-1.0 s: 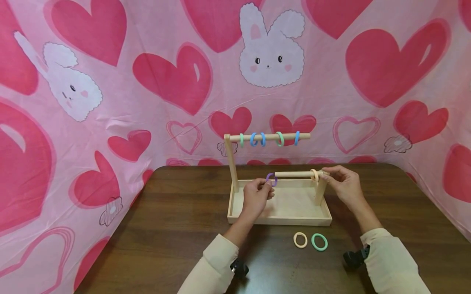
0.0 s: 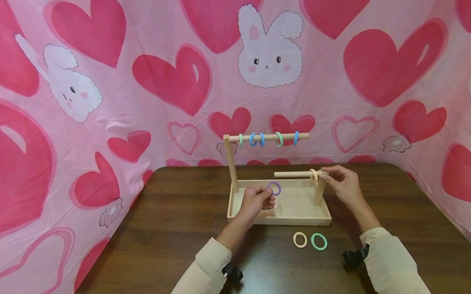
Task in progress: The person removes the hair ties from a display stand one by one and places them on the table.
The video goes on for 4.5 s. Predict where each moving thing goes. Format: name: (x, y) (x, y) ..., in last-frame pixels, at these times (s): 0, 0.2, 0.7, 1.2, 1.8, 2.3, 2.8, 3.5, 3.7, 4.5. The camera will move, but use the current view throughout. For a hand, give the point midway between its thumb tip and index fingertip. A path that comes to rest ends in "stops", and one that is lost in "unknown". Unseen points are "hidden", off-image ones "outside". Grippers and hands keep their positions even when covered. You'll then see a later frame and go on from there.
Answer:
purple hair tie: (274, 189) (274, 191) (277, 198) (280, 209) (282, 228) (283, 237) stops
left hand: (274, 194) (274, 196) (277, 203) (278, 216) (280, 233) (281, 243) (280, 245) (277, 244) (276, 242) (288, 218)

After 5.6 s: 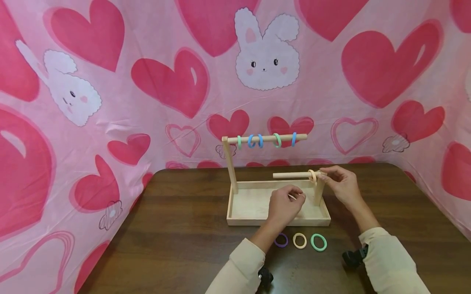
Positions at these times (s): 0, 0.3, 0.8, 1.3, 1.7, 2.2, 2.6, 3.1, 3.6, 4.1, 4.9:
cream hair tie: (313, 177) (313, 177) (313, 177) (313, 176) (311, 177) (312, 177) (309, 177) (305, 177) (301, 177) (298, 176) (293, 176)
left hand: (306, 196) (312, 192) (317, 184) (320, 183) (317, 186) (316, 183) (313, 183) (309, 185) (305, 184) (302, 184) (296, 182)

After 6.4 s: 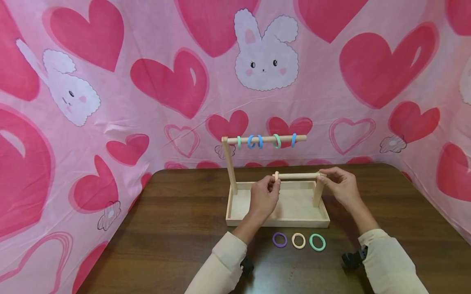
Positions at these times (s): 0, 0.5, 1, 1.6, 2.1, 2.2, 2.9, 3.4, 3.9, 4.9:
cream hair tie: (277, 177) (272, 178) (268, 178) (263, 182) (261, 190) (261, 191) (259, 201) (257, 217) (259, 237) (261, 239)
left hand: (281, 183) (274, 184) (272, 184) (265, 187) (261, 196) (261, 197) (258, 207) (256, 223) (258, 243) (257, 246)

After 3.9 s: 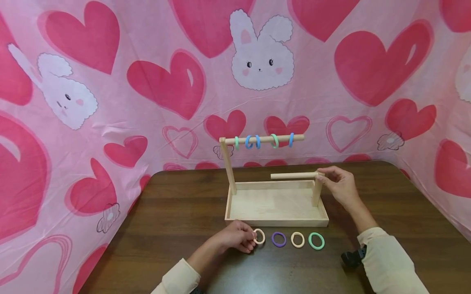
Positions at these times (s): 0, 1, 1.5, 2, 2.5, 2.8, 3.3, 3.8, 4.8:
left hand: (257, 243) (256, 246) (253, 244) (249, 209) (227, 159) (221, 144) (225, 139) stops

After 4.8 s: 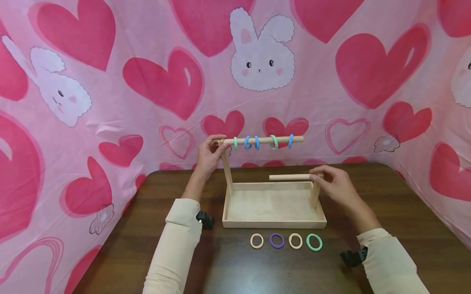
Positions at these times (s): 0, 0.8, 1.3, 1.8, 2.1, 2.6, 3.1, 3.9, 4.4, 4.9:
blue hair tie: (291, 141) (291, 141) (291, 142) (291, 142) (292, 142) (297, 141) (302, 141) (307, 140) (308, 143) (307, 147)
right hand: (312, 175) (293, 155) (290, 148) (290, 146) (292, 146) (298, 145) (302, 146) (309, 143) (310, 146) (312, 153)

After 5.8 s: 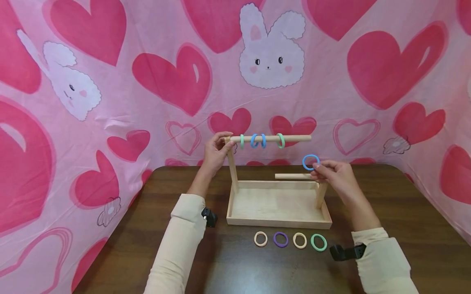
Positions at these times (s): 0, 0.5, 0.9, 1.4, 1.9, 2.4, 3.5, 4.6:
blue hair tie: (311, 163) (317, 175) (319, 184) (321, 199) (323, 218) (327, 239) (329, 261) (330, 263)
right hand: (315, 167) (323, 180) (326, 189) (328, 205) (330, 225) (336, 246) (341, 268) (343, 263)

